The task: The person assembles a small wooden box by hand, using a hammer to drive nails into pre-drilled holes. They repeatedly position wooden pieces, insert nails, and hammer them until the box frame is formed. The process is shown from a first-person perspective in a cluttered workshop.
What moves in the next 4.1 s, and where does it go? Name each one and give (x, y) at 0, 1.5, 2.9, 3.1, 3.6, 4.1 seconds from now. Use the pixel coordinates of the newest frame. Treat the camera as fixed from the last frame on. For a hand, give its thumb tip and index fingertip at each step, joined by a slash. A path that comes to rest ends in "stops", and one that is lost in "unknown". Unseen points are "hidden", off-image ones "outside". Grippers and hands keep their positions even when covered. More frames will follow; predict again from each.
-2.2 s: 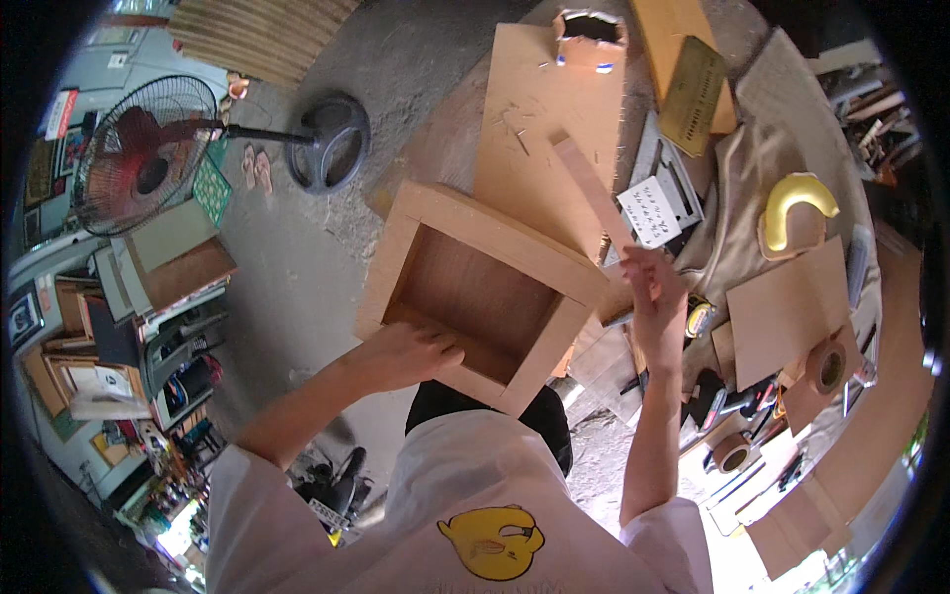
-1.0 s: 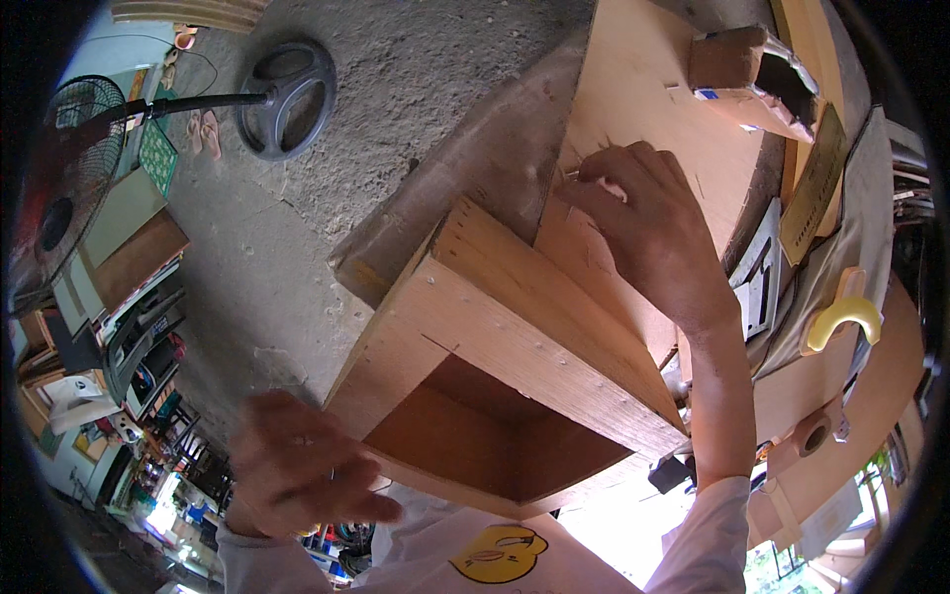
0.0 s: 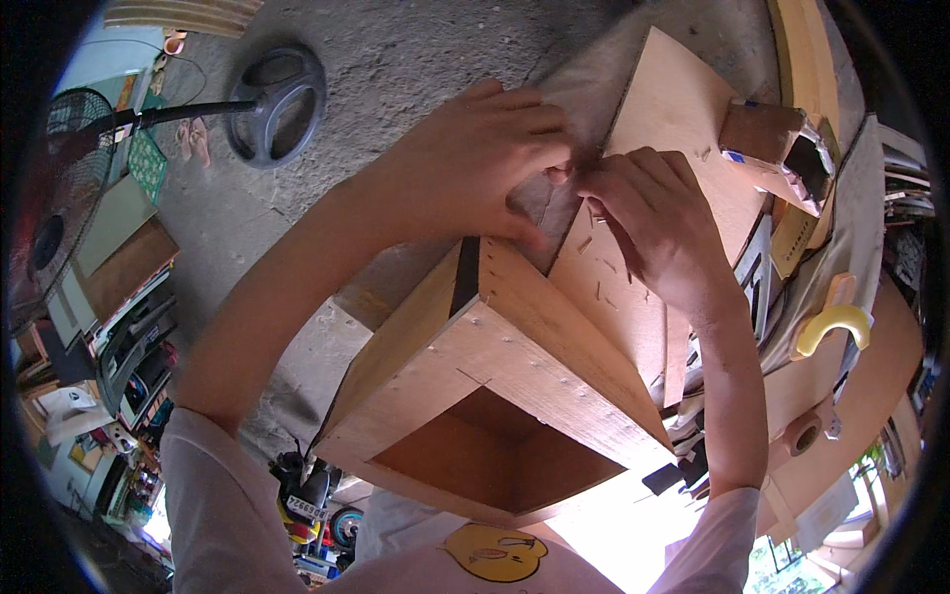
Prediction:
small metal nail: hidden (675, 218) (554, 553) (547, 552) (500, 495) (495, 490)
left hand: (534, 243)/(549, 174) (582, 174)/(593, 160) (550, 562)/(554, 553) (541, 553)/(544, 554) (496, 503)/(496, 506) (493, 496)/(492, 498)
right hand: (600, 209)/(581, 183) (675, 249)/(682, 233) (555, 550)/(568, 556) (545, 544)/(562, 548) (641, 434)/(662, 428) (647, 454)/(660, 442)

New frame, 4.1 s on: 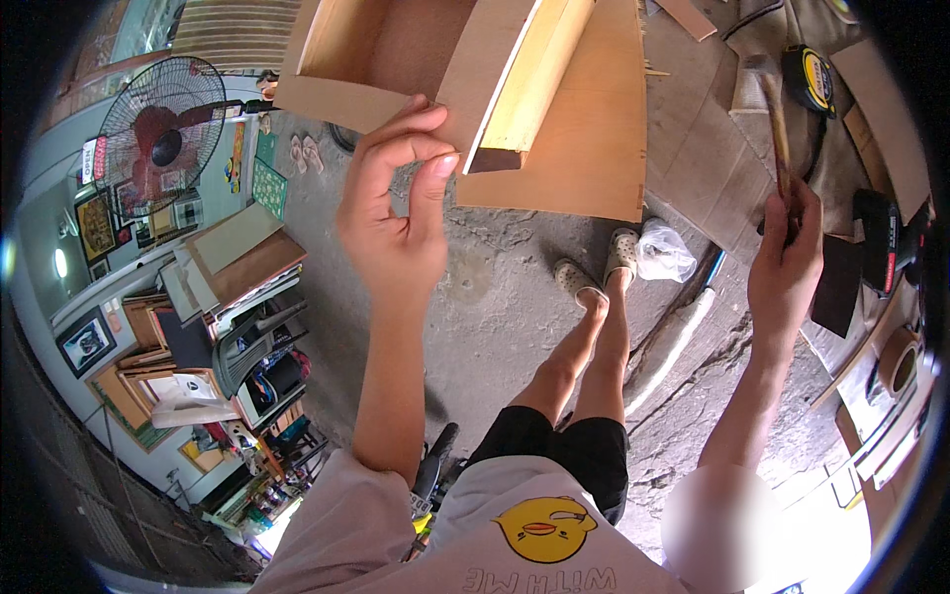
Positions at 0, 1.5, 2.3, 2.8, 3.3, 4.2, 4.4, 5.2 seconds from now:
wooden-handled hammer: (778, 134) (581, 207) (787, 307) (668, 203) (577, 227) (716, 130) stops
small metal nail: (457, 153) (500, 142) (487, 170) (487, 170) hidden hidden hidden hidden
left hand: (446, 150)/(442, 150) (514, 158)/(496, 156) (542, 166)/(490, 151) (555, 166)/(503, 156) (551, 163)/(504, 155) (463, 208)/(423, 142) (436, 153)/(403, 87) (495, 208)/(448, 181)
right hand: (777, 195)/(789, 178) (661, 322)/(688, 264) (703, 375)/(767, 301) (690, 346)/(711, 281) (679, 350)/(695, 291) (733, 197)/(753, 170) (724, 199)/(745, 169) outside

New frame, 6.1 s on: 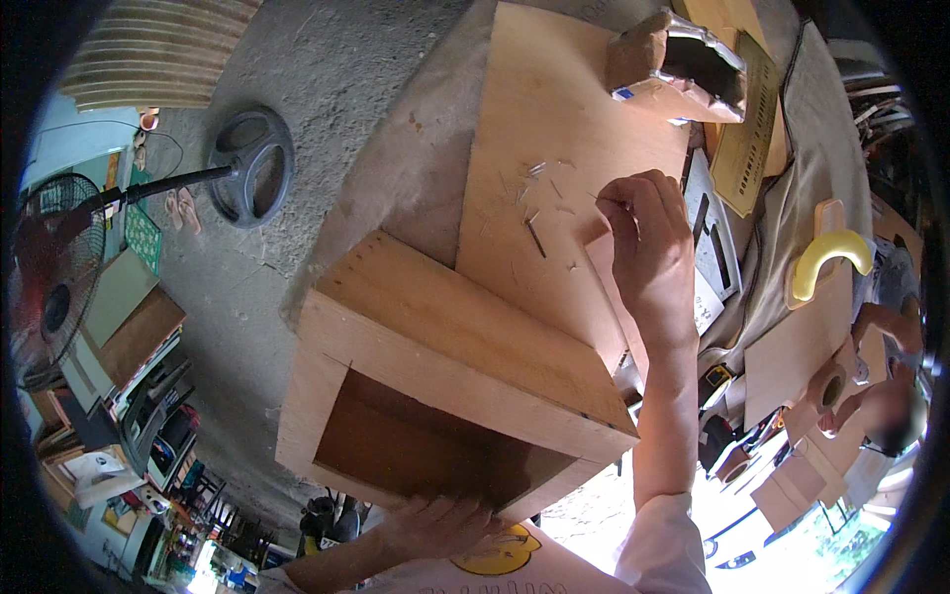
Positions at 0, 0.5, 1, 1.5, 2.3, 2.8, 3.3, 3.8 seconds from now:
wooden-handled hammer: (621, 435) (621, 435) (621, 435) (636, 418) (598, 524) (577, 533) (587, 541) (653, 587)
small metal nail: (592, 196) (562, 315) (526, 423) (495, 500) (513, 505) (521, 499) (524, 497) (521, 487)
left hand: (489, 524)/(479, 508) (517, 561)/(520, 561) (508, 540)/(510, 543) (492, 501)/(491, 501) (507, 503)/(505, 509) (515, 501)/(513, 508) (522, 499)/(517, 508) (524, 492)/(504, 492)
right hand: (610, 208)/(615, 198) (575, 539)/(585, 537) (585, 490)/(608, 480) (633, 444)/(644, 437) (586, 537)/(595, 526) (580, 545)/(591, 534) (589, 556)/(602, 541) (609, 569)/(630, 549)

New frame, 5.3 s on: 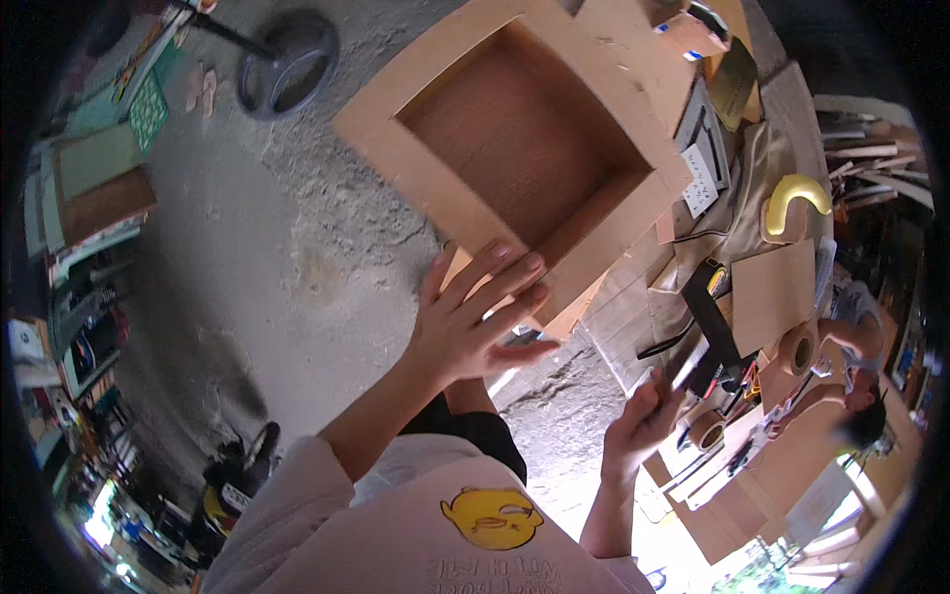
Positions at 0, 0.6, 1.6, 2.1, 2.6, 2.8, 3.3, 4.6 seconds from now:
wooden-handled hammer: (687, 358) (639, 279) stops
small metal nail: hidden hidden hidden (623, 52) (641, 73) (649, 73) (708, 145) hidden
left hand: (550, 330)/(543, 295) (588, 283)/(578, 220) (596, 319)/(593, 255) (594, 317)/(589, 254) (587, 327)/(582, 264) (589, 314)/(583, 254) (587, 268)/(590, 208) (592, 318)/(590, 255)
right hand: (649, 387)/(654, 377) (676, 219)/(677, 213) (619, 56)/(617, 49) (634, 62)/(638, 56) (647, 79)/(653, 68) (658, 84)/(665, 74) (718, 157)/(726, 148) (601, 66)/(597, 57)

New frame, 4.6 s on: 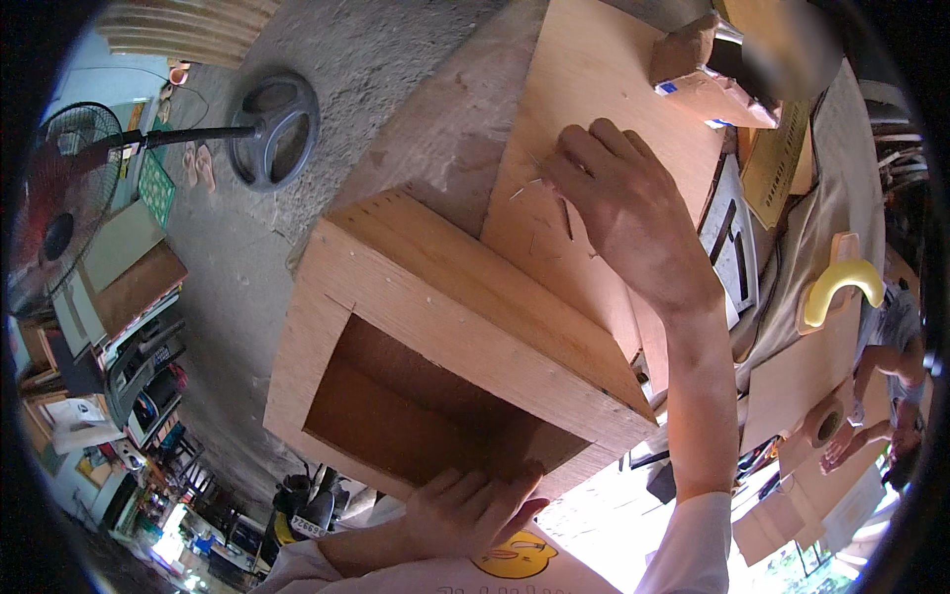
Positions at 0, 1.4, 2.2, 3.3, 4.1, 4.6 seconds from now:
wooden-handled hammer: (623, 424) (623, 424) (623, 424) (623, 424) (662, 470) (633, 545)
small metal nail: hidden (539, 527) hidden hidden (508, 488) (518, 481)
left hand: (538, 510)/(535, 466) (534, 529)/(529, 528) (483, 457)/(473, 454) (481, 459)/(473, 452) (496, 485)/(499, 490) (507, 479)/(509, 482)
right hand: (566, 190)/(559, 173) (559, 506)/(583, 489) (590, 427)/(618, 417) (591, 428)/(616, 418) (626, 477)/(613, 471) (591, 549)/(578, 522)

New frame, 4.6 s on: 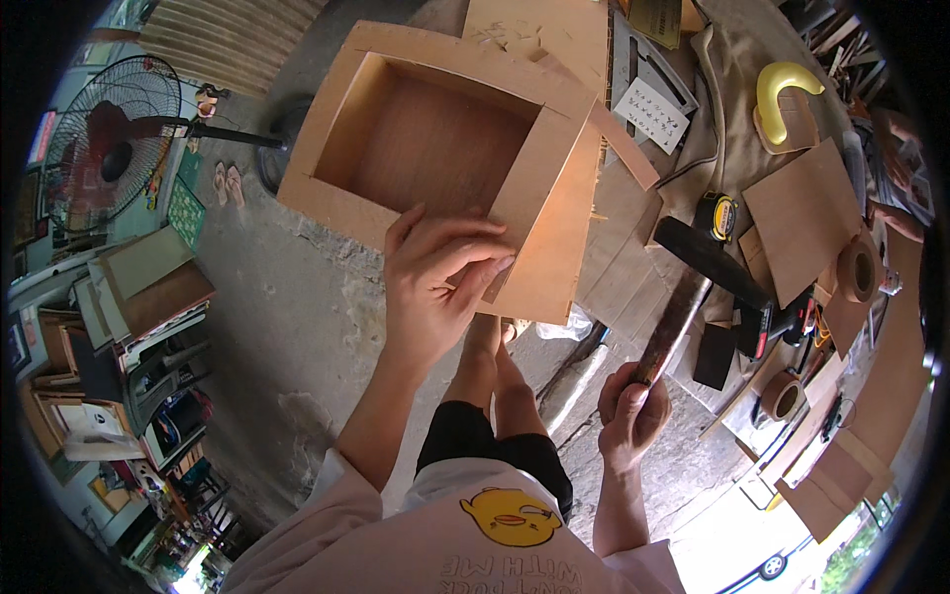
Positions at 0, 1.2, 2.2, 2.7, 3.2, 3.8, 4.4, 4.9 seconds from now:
wooden-handled hammer: (680, 312) (581, 319) (578, 323) (712, 495) (733, 430) (631, 259) hidden hidden
left hand: (504, 258)/(504, 253) (521, 262)/(517, 259) (532, 287)/(503, 260) (542, 296)/(505, 264) (545, 301)/(506, 263) (523, 292)/(498, 250) (536, 269)/(506, 259) (536, 289)/(497, 289)
right hand: (637, 384)/(614, 373) (612, 391)/(620, 387) (625, 398)/(632, 408) (638, 429)/(634, 424) (638, 411)/(648, 419) (642, 312)/(652, 309) (552, 46)/(544, 37) (513, 39)/(514, 34)

